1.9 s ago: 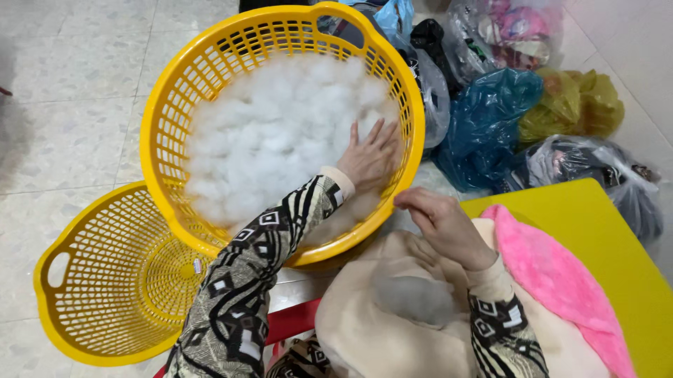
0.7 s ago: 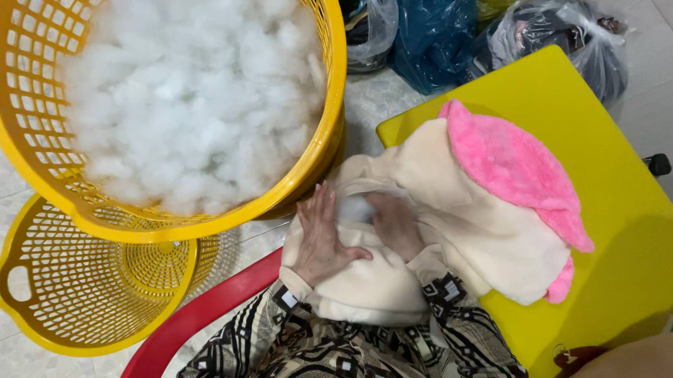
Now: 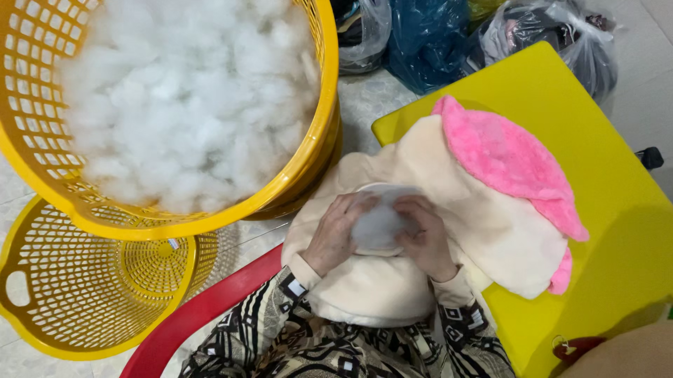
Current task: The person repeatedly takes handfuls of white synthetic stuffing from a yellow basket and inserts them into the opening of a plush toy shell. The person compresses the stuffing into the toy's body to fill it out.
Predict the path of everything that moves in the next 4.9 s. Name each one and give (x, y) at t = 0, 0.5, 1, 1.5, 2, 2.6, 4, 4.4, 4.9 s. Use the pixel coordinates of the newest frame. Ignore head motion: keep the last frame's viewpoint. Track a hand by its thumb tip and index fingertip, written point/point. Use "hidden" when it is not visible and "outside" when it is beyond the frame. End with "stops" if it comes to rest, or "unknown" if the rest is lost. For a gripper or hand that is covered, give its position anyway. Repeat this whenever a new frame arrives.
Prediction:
cream and pink plush toy shell: (433, 212) (434, 211) (433, 212) (436, 211) (431, 215) (392, 218) stops
handful of white synthetic stuffing: (379, 223) (365, 228) (364, 226) (357, 223) (268, 183) (176, 174) (155, 155) (166, 163) (240, 136)
left hand: (359, 238)/(369, 197) (340, 233)/(356, 220) (350, 232)/(372, 204) (340, 238)/(344, 216) (223, 181)/(214, 152) (165, 166)/(119, 131) (150, 158)/(161, 137) (164, 154)/(170, 146) (212, 176)/(202, 132)
right hand: (398, 235)/(395, 206) (375, 235)/(370, 192) (366, 235)/(377, 188) (393, 217)/(388, 195) (377, 235)/(364, 221) (230, 183)/(226, 128) (181, 183)/(168, 99) (213, 165)/(196, 140) (271, 124)/(266, 109)

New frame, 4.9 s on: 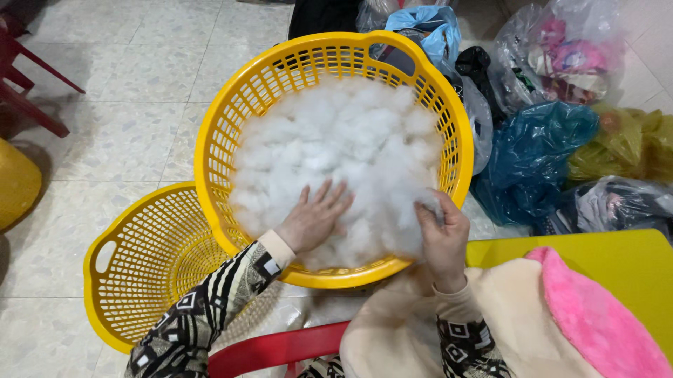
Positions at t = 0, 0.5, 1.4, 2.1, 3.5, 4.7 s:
handful of white synthetic stuffing: (405, 213) (379, 206) (359, 194) (367, 205) (347, 196) (357, 218)
left hand: (342, 227)/(349, 191) (349, 201)/(356, 180) (388, 235)/(332, 158) (352, 228)/(354, 215) (277, 161)/(286, 149) (357, 211)/(360, 204)
right hand: (417, 208)/(418, 195) (397, 227)/(397, 209) (401, 222)/(389, 181) (411, 190)/(413, 191) (377, 218)/(375, 207) (356, 221)/(359, 199)

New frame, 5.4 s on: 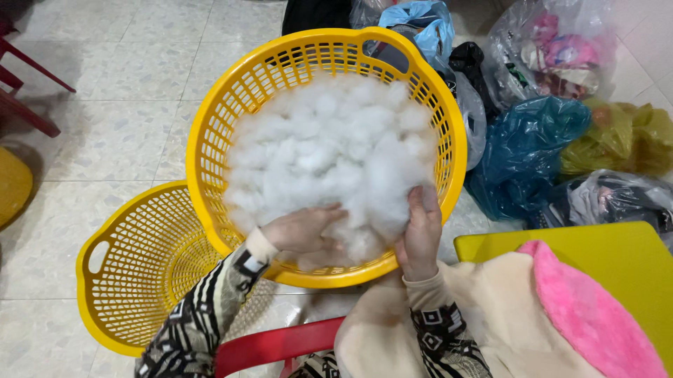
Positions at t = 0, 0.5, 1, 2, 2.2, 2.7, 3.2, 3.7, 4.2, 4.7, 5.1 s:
handful of white synthetic stuffing: (397, 189) (345, 184) (294, 190) (395, 201) (397, 184) (361, 181) (350, 211) (295, 194) (347, 198) (405, 194) (402, 193)
left hand: (344, 248)/(347, 210) (348, 203)/(346, 180) (296, 196)/(284, 176) (285, 177)/(285, 165) (353, 259)/(348, 227) (365, 200)/(352, 160) (351, 213)/(354, 188) (283, 186)/(289, 189) (332, 198)/(333, 192) (314, 158)/(304, 135) (339, 177)/(332, 148)
right hand: (415, 191)/(411, 179) (366, 216)/(377, 183) (406, 194)/(408, 190) (397, 194)/(405, 178) (399, 188)/(412, 165) (402, 205)/(390, 169) (364, 194)/(366, 195) (415, 164)/(414, 152) (335, 222)/(354, 173) (411, 188)/(424, 165) (402, 195)/(429, 166)

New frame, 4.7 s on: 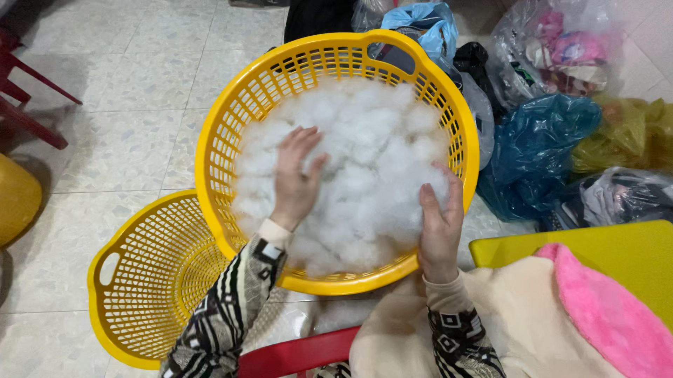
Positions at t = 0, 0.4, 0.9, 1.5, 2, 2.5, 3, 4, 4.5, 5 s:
handful of white synthetic stuffing: (415, 195) (413, 194) (382, 206) (412, 201) (384, 217) (359, 211) (297, 209) (272, 205) (332, 212) (310, 215)
left hand: (323, 161)/(313, 138) (348, 179)/(340, 151) (356, 176)/(360, 173) (357, 196)/(358, 164) (374, 233)/(383, 221) (359, 226)/(362, 210) (306, 219)/(291, 190) (287, 216)/(271, 196) (334, 232)/(316, 186) (316, 232)/(290, 199)
right hand: (421, 189)/(434, 165) (413, 196)/(439, 166) (386, 220)/(407, 176) (414, 207)/(449, 175) (405, 200)/(404, 185) (381, 184)/(376, 180) (381, 211)/(362, 197) (418, 150)/(426, 145) (351, 192)/(352, 179) (359, 210)/(355, 210)

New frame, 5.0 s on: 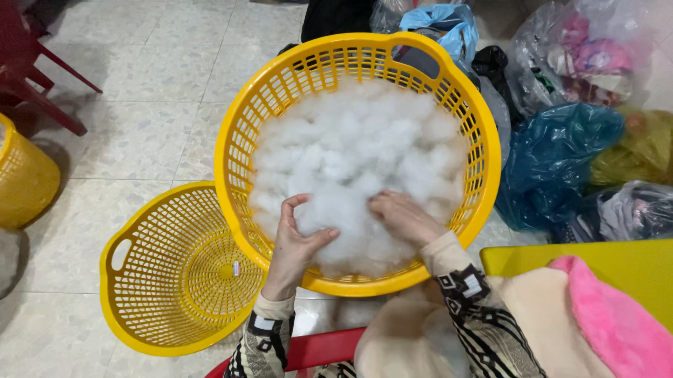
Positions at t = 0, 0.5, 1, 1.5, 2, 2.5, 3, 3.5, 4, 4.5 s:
handful of white synthetic stuffing: (329, 215) (358, 229) (303, 218) (340, 210) (362, 222) (316, 212) (342, 207) (331, 226) (345, 208) (367, 233)
left hand: (334, 232)/(310, 198) (356, 229)/(355, 208) (307, 225)/(284, 201) (339, 232)/(311, 179) (371, 224)/(371, 215) (323, 225)/(297, 201) (350, 226)/(326, 185) (335, 235)/(329, 221) (357, 227)/(309, 173) (344, 253)/(356, 240)
right hand: (377, 214)/(372, 213) (363, 206)/(360, 203) (387, 180)/(382, 167) (370, 213)/(366, 181) (377, 200)/(378, 200) (365, 233)/(364, 201) (358, 231)/(356, 182) (431, 160)/(429, 151) (370, 226)/(368, 194) (424, 177)/(424, 182)

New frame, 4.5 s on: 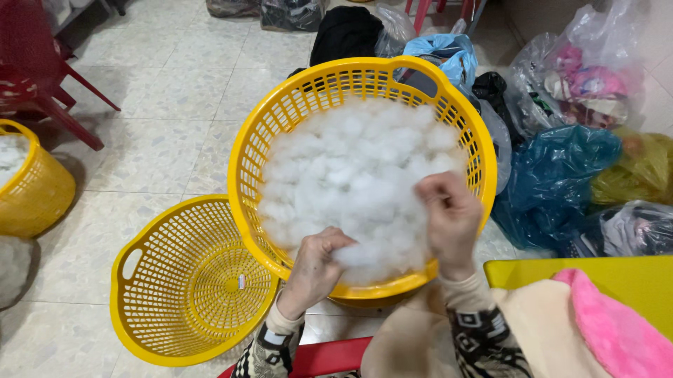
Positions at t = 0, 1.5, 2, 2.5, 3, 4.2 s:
handful of white synthetic stuffing: (368, 239) (425, 202) (395, 234) (331, 218) (334, 206) (377, 211)
left hand: (345, 260)/(358, 247) (380, 212)/(383, 173) (384, 216)/(383, 218) (336, 215)/(329, 202) (316, 184)/(325, 172) (376, 234)/(384, 190)
right hand: (421, 185)/(421, 191) (424, 219)/(444, 185) (412, 217)/(406, 214) (431, 205)/(428, 166) (398, 233)/(395, 221) (383, 229)/(385, 189)

